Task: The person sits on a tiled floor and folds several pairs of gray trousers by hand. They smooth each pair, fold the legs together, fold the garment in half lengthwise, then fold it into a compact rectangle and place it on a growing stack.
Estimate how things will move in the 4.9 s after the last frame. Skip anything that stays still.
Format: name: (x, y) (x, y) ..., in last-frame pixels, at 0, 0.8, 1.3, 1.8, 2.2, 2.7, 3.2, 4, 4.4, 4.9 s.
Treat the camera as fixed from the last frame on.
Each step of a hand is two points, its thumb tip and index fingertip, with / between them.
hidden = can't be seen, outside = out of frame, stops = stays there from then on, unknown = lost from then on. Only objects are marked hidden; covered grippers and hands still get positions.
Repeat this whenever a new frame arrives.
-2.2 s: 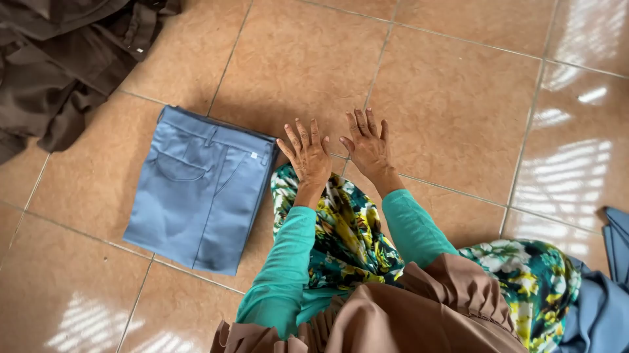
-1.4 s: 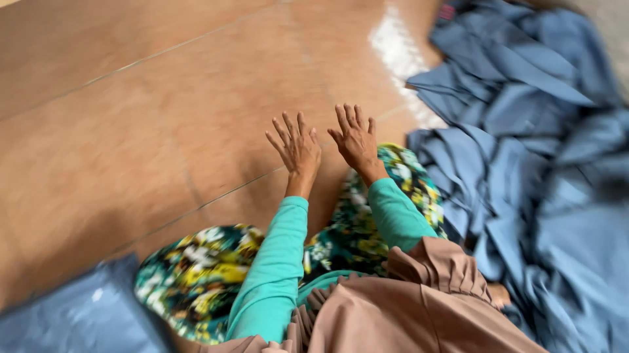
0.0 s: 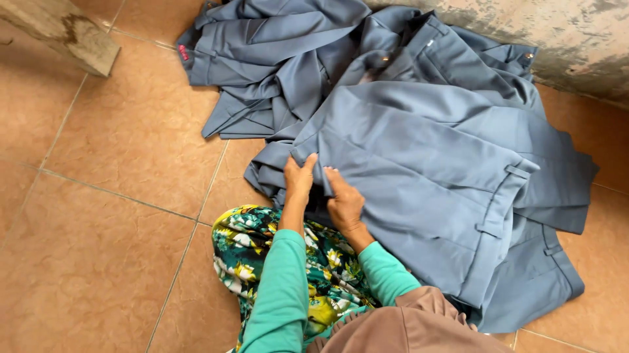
blue-gray trousers: (413, 181) (387, 195) (383, 163) (298, 166) (330, 151) (315, 131) (304, 127) (299, 131) (291, 130) (237, 166)
left hand: (314, 151)/(298, 148) (370, 263)/(372, 213) (361, 261)/(337, 215) (189, 199)/(197, 197) (183, 203)/(176, 193) (216, 142)/(213, 117) (220, 145)/(206, 132) (214, 138)/(207, 130) (213, 130)/(205, 127) (121, 165)/(85, 148)
right hand: (338, 190)/(324, 168) (434, 185)/(436, 177) (317, 93)/(315, 92) (241, 62)/(243, 55) (251, 114)/(248, 105) (236, 120)/(236, 114) (229, 124)/(229, 117) (223, 136)/(222, 122) (217, 128)/(220, 125) (277, 138)/(289, 127)

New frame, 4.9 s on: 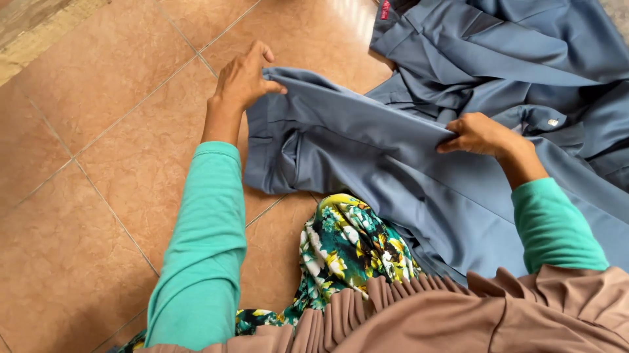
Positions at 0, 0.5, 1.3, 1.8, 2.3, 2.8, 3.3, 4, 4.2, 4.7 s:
blue-gray trousers: (452, 186) (436, 164) (452, 166) (418, 164) (374, 76) (280, 138) (217, 184) (175, 226) (153, 236) (138, 238)
left hand: (284, 93)/(266, 60) (277, 98)/(268, 83) (263, 105)/(259, 92) (251, 116)/(258, 105) unknown
right hand: (441, 151)/(460, 147) (308, 161)/(307, 155) (357, 143)/(351, 117) (418, 136)/(403, 137) (401, 21)/(396, 19) (287, 178)/(280, 181) (234, 246)/(222, 237) (268, 216)/(268, 216) (280, 191)/(277, 193) (245, 211)/(235, 199)

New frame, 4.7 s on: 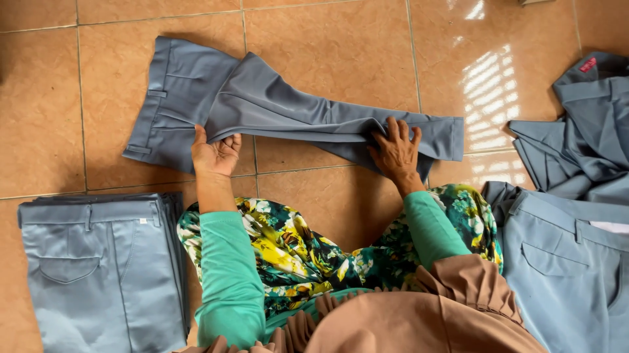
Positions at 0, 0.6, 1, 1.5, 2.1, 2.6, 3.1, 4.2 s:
blue-gray trousers: (285, 113) (263, 95) (283, 88) (273, 125) (271, 119) (270, 123) (279, 123) (277, 129)
left hand: (193, 123)/(217, 124) (152, 99)/(182, 99) (159, 120)/(172, 113) (189, 162)/(189, 179) (311, 155)/(293, 135) (307, 152)/(286, 135) (311, 153)/(289, 135) (322, 115)/(309, 96)
right hand: (373, 150)/(375, 135) (404, 85)/(411, 92) (430, 107)/(439, 111) (421, 139)/(416, 135) (425, 123)/(436, 117) (414, 115)/(437, 109) (432, 116)/(445, 118) (410, 113)/(423, 96)

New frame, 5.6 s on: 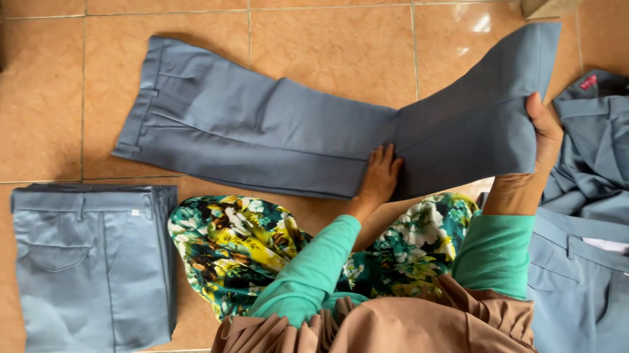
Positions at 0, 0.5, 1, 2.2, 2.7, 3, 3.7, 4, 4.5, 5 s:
blue-gray trousers: (329, 137) (288, 124) (283, 128) (289, 121) (283, 125) (284, 121) (282, 121) (311, 125) (305, 122) (324, 127)
left hand: (398, 160)/(391, 144) (326, 133)/(338, 139) (300, 156)/(290, 147) (322, 155)/(309, 133) (325, 156)/(310, 134) (327, 156)/(310, 134) (319, 158)/(304, 137) (346, 160)/(334, 141) (370, 197)/(360, 181) (387, 217)/(384, 209)
right hand: (530, 96)/(523, 77) (343, 131)/(355, 104) (394, 149)/(396, 138) (414, 139)/(425, 125) (396, 122)/(400, 105) (410, 113)/(416, 104) (409, 150)/(415, 152) (440, 122)/(442, 124) (303, 105)/(305, 104) (351, 167)/(349, 145)

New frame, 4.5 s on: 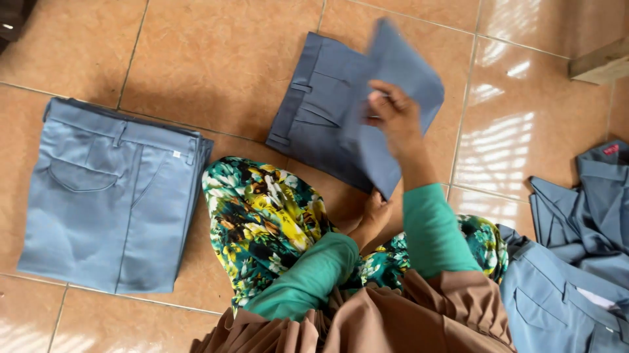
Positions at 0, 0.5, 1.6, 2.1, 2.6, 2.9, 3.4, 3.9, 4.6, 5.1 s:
blue-gray trousers: (359, 113) (367, 124) (398, 134) (393, 137) (394, 137) (393, 137) (390, 145) (372, 159) (378, 139) (386, 132)
left hand: (392, 201)/(385, 184) (402, 225)/(400, 217) (372, 151)/(371, 130) (370, 150)/(368, 130) (369, 150)/(366, 130) (362, 147)/(360, 128) (340, 162)/(319, 148) (362, 172)/(338, 167) (396, 191)/(388, 204) (327, 159)/(315, 161)
right hand: (377, 94)/(377, 94) (386, 168)/(390, 146) (372, 153)/(381, 135) (431, 123)/(445, 110) (436, 116)/(452, 97) (421, 161)/(426, 148) (392, 200)/(413, 166) (400, 214)/(395, 173) (401, 184)/(411, 176) (417, 181)/(424, 176)

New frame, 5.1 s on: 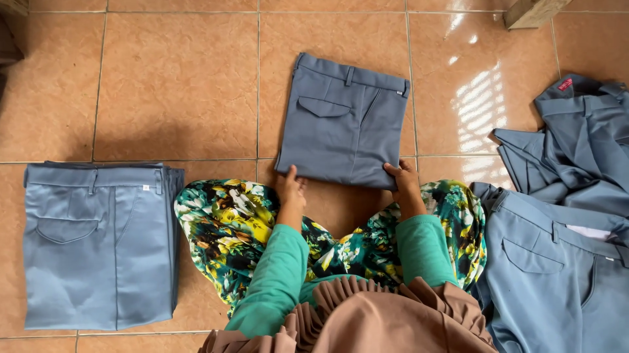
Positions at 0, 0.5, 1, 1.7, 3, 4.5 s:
blue-gray trousers: (344, 123) (346, 121) (346, 121) (345, 121) (337, 133) (97, 255)
left hand: (296, 162)/(287, 167) (284, 167)/(280, 164) (283, 165)/(280, 165) (281, 162)/(274, 159) (343, 179)/(330, 186) (131, 312)/(114, 314)
right hand: (385, 162)/(391, 156) (393, 180)/(391, 171) (387, 184)/(391, 184) (392, 176)/(394, 180) (356, 168)/(371, 169) (144, 210)/(171, 170)

